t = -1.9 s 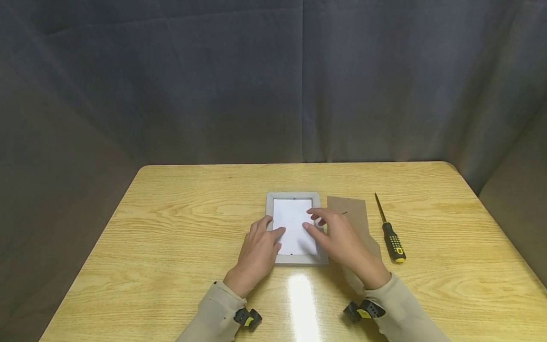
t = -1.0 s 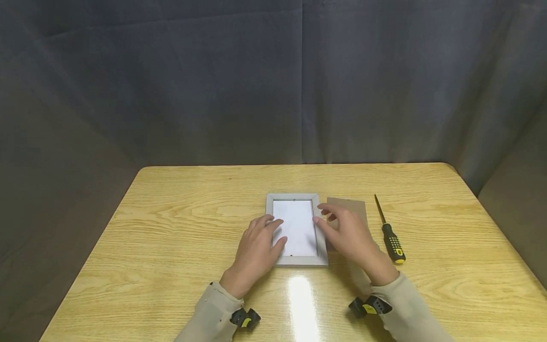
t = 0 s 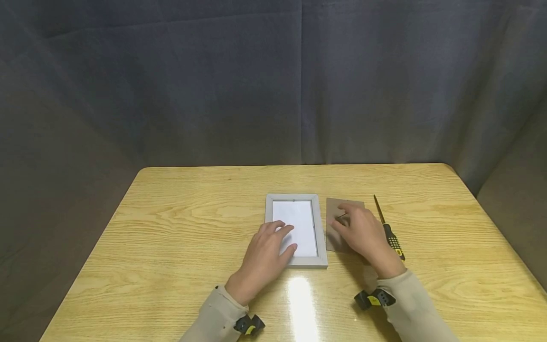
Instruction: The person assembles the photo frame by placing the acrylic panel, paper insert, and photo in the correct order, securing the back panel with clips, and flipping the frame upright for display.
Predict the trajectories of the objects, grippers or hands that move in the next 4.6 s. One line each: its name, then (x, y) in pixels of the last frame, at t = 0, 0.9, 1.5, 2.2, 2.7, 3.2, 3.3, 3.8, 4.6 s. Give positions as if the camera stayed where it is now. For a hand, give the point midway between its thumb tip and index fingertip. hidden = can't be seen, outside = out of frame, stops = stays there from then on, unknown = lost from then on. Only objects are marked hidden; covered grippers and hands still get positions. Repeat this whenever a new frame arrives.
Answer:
brown back panel with stand: (348, 225) (348, 225) (349, 225) (346, 219) (338, 219) (328, 221) (325, 222) (313, 223) (301, 219)
left hand: (295, 232) (300, 236) (302, 238) (300, 236) (297, 234) (295, 231) (294, 230) (286, 225) (282, 221)
right hand: (333, 211) (343, 222) (345, 223) (347, 215) (339, 213) (330, 216) (327, 217) (315, 218) (303, 214)

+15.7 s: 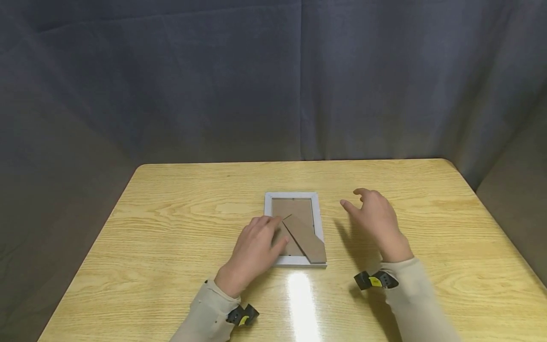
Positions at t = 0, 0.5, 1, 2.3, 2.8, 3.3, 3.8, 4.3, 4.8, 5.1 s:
black and yellow screwdriver: (387, 225) (387, 225) (387, 225) (369, 205) (355, 200) (347, 196) (339, 201) (333, 205) (326, 206) (322, 208)
left hand: (286, 224) (289, 226) (290, 228) (290, 228) (290, 226) (287, 224) (279, 223) (275, 229) (274, 237) (276, 235)
right hand: (345, 196) (362, 196) (372, 204) (359, 194) (344, 191) (336, 190) (326, 192) (321, 196) (317, 199) (314, 203)

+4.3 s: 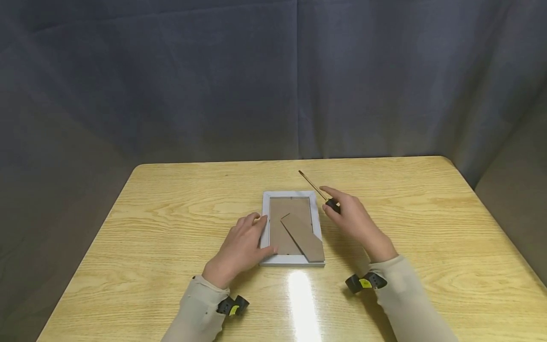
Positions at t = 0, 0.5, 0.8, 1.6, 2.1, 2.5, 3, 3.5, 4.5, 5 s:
black and yellow screwdriver: (331, 203) (325, 205) (320, 207) (320, 212) (320, 214) (320, 215) (317, 219) stops
right hand: (319, 195) (315, 198) (312, 202) (311, 205) (311, 208) stops

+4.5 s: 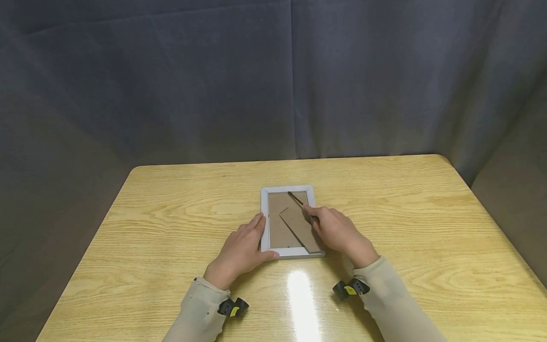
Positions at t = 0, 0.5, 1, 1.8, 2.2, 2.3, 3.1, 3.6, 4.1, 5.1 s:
black and yellow screwdriver: (315, 219) (314, 219) (314, 218) (314, 219) (316, 217) (316, 217) (304, 222) (299, 228) stops
right hand: (307, 211) (307, 211) (307, 211) (307, 211) (307, 210) (306, 210) (297, 215) (292, 221) stops

